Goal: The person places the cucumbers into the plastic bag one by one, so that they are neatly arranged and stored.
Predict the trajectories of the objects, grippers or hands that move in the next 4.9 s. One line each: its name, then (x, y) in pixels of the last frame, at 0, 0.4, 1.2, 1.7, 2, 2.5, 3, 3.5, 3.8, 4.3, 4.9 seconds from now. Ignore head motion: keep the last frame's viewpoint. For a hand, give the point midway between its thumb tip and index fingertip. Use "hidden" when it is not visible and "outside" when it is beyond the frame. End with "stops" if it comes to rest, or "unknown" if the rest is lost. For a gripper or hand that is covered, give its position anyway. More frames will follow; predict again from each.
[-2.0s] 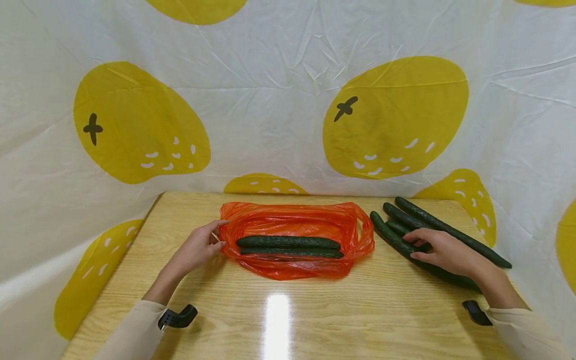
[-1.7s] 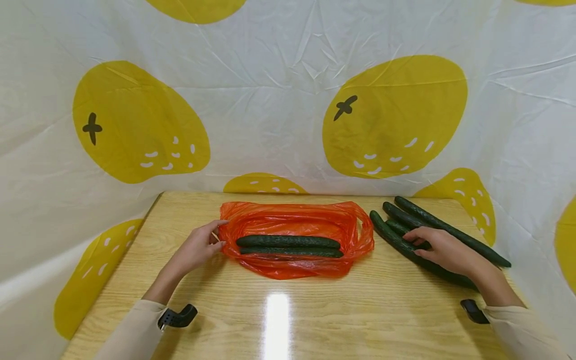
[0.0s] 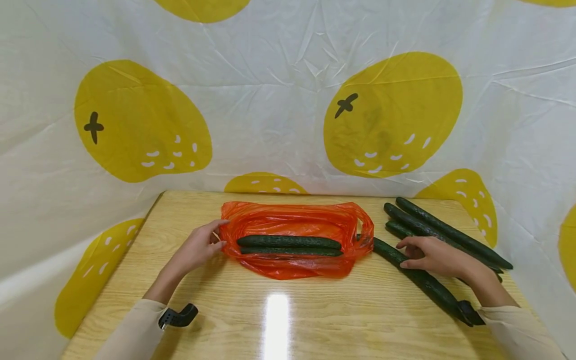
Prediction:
curved dark green cucumber: (417, 275) (417, 276) (428, 271) (432, 262) (430, 247) (417, 224) (402, 212) (384, 208) (374, 206) (357, 205) (338, 204)
right hand: (405, 259) (406, 262) (417, 261) (419, 251) (425, 240) (415, 222) (398, 212) (382, 208) (373, 207) (357, 204) (338, 206)

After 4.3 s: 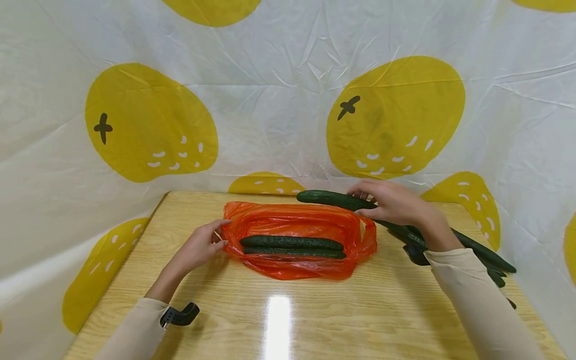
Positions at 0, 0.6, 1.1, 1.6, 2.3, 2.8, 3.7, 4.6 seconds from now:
curved dark green cucumber: (359, 206) (340, 205) (324, 205) (305, 206) (298, 219) (294, 224) (294, 228) (294, 229)
right hand: (359, 206) (341, 207) (324, 206) (306, 208) (295, 222) (290, 227) (290, 230) (315, 225)

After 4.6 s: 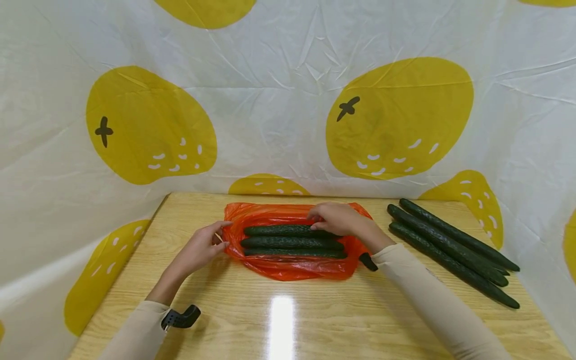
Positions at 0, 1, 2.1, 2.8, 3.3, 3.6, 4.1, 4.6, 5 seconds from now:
smooth tapered dark cucumber: (455, 252) (455, 252) (455, 252) (455, 252) (455, 252) (455, 251) (454, 250) (436, 231) (422, 221)
right hand: (315, 226) (362, 214) (411, 226) (427, 228) (435, 232) (437, 235) (437, 234) (428, 223) (416, 217)

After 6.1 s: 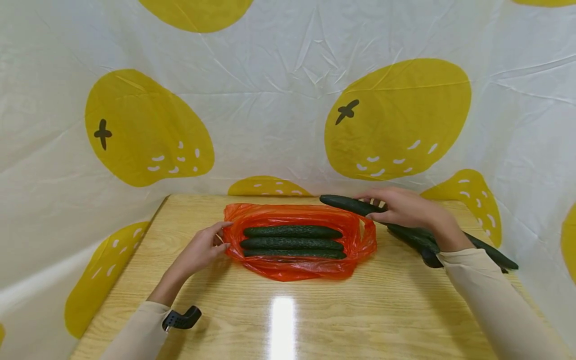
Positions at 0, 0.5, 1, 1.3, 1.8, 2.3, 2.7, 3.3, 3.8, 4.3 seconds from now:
smooth tapered dark cucumber: (372, 211) (347, 209) (328, 209) (317, 209) (305, 214) (299, 217) (296, 219) (294, 219) (292, 220) (292, 224)
right hand: (367, 210) (343, 207) (325, 209) (314, 208) (302, 215) (294, 218) (291, 220) (289, 221) (285, 220) (293, 221)

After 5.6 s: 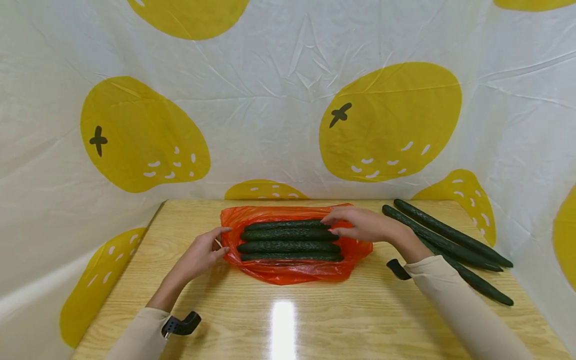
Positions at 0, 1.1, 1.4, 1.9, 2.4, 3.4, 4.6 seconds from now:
right hand: (332, 230) (395, 230) (411, 237) (423, 243) (435, 250) (431, 262) (429, 260)

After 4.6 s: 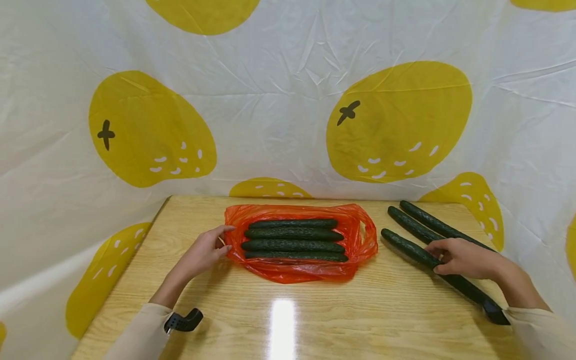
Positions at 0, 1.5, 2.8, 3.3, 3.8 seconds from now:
long bumpy green cucumber: (445, 273) (395, 236) (343, 229) (322, 229) (304, 233)
right hand: (435, 263) (385, 232) (340, 228) (324, 232) (309, 235)

